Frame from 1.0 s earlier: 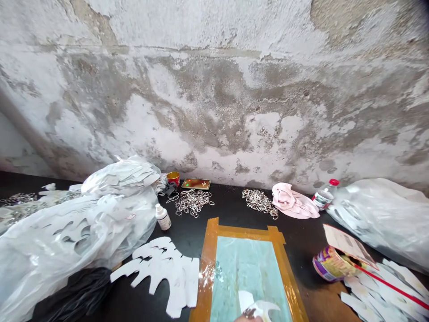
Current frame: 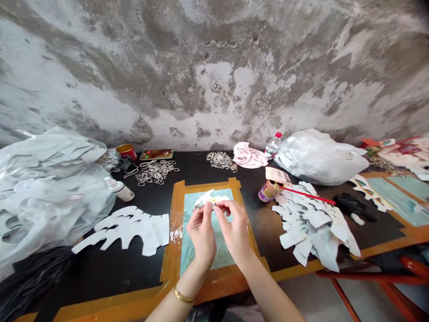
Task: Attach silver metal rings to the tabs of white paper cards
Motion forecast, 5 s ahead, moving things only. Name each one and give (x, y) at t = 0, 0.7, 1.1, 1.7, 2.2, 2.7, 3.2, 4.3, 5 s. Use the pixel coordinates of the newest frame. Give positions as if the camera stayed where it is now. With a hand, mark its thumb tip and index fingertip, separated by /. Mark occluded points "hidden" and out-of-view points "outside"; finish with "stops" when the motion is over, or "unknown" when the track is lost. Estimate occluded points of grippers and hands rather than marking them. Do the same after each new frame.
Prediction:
white cut-out card with metal rings: (213, 199) (214, 207) (219, 206) (224, 214) (208, 197) (220, 205) (214, 200) (206, 201) (206, 196)
left hand: (209, 204)/(213, 209) (219, 210)/(222, 212) (222, 209)/(222, 212) (224, 212)/(226, 218) (221, 204)/(221, 206) (223, 208)/(224, 209) (223, 209)/(224, 209) (220, 211)/(219, 207) (219, 209)/(220, 207)
right hand: (216, 209)/(217, 210) (223, 213)/(225, 217) (225, 215)/(226, 207) (228, 216)/(227, 220) (228, 208)/(227, 218) (227, 213)/(229, 218) (229, 207)/(226, 214) (226, 203)/(221, 211) (227, 206)/(220, 212)

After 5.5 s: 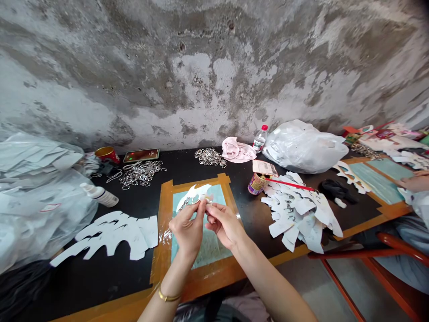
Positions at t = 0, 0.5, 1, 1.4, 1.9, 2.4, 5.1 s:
white cut-out card with metal rings: (197, 194) (200, 196) (204, 198) (201, 197) (199, 202) (205, 200) hidden
left hand: (204, 204)/(204, 203) (204, 198)/(205, 199) (205, 199)/(207, 205) (200, 201)/(203, 203) (193, 207)/(198, 208) (195, 203)/(198, 202) unknown

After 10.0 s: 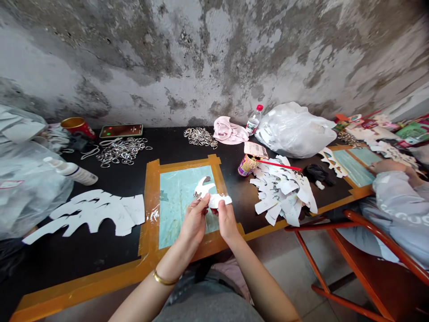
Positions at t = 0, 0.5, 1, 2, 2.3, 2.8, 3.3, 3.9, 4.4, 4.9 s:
white cut-out card with metal rings: (211, 195) (210, 194) (207, 198) (211, 205) (209, 207) (209, 202) (205, 204) (205, 202) (210, 205) (200, 189)
left hand: (211, 194)/(211, 195) (212, 197)/(214, 196) (206, 198)/(206, 197) (210, 214)/(208, 195) (210, 209)/(206, 196) (208, 211)/(203, 192) (205, 204)/(204, 206) (201, 205)/(207, 201) (199, 199)/(204, 207) (200, 197)/(203, 201)

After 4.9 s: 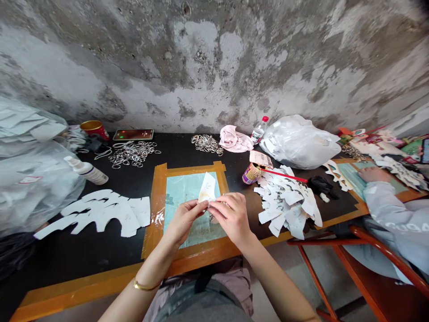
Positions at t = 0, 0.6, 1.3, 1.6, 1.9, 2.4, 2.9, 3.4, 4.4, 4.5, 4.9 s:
white cut-out card with metal rings: (208, 194) (207, 198) (207, 188) (210, 187) (212, 190) (212, 196) (208, 195) (209, 205) (208, 196) (209, 192) (209, 195)
left hand: (208, 202)/(210, 207) (206, 200)/(208, 206) (207, 195)/(210, 200) (211, 196)/(210, 202) (212, 201)/(210, 206) (202, 196)/(208, 205) (203, 199)/(202, 208) (208, 209)/(208, 215) (207, 207)/(206, 203) (207, 205)/(206, 202) (205, 200)/(203, 198)
right hand: (211, 208)/(211, 206) (209, 205)/(209, 207) (215, 204)/(208, 201) (223, 194)/(226, 183) (210, 196)/(207, 195) (208, 192)/(213, 202) (201, 213)/(203, 211) (204, 223)/(205, 222) (209, 206)/(207, 202) (210, 203)/(208, 200) (218, 206)/(217, 206)

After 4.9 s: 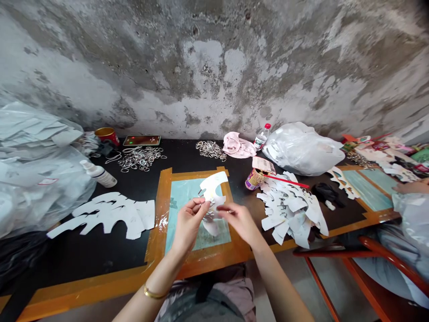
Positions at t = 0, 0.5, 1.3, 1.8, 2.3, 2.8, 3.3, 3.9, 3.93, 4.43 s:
white cut-out card with metal rings: (212, 199) (219, 197) (216, 220) (214, 220) (216, 226) (223, 212) (217, 215) (201, 218) (201, 217) (191, 220)
left hand: (209, 204)/(206, 202) (217, 211)/(210, 198) (220, 213)/(220, 214) (219, 214)/(221, 214) (222, 216)/(222, 217) (221, 214)/(219, 218) (215, 213)/(212, 218) (201, 212)/(197, 217) (200, 212)/(197, 217) (192, 214)/(190, 220)
right hand: (221, 210)/(220, 211) (219, 209)/(212, 209) (223, 214)/(224, 221) (223, 209)/(224, 210) (223, 211)/(224, 210) (232, 208)/(240, 203) (216, 213)/(220, 218) (198, 218)/(202, 218) (196, 217)/(200, 220) (190, 212)/(200, 218)

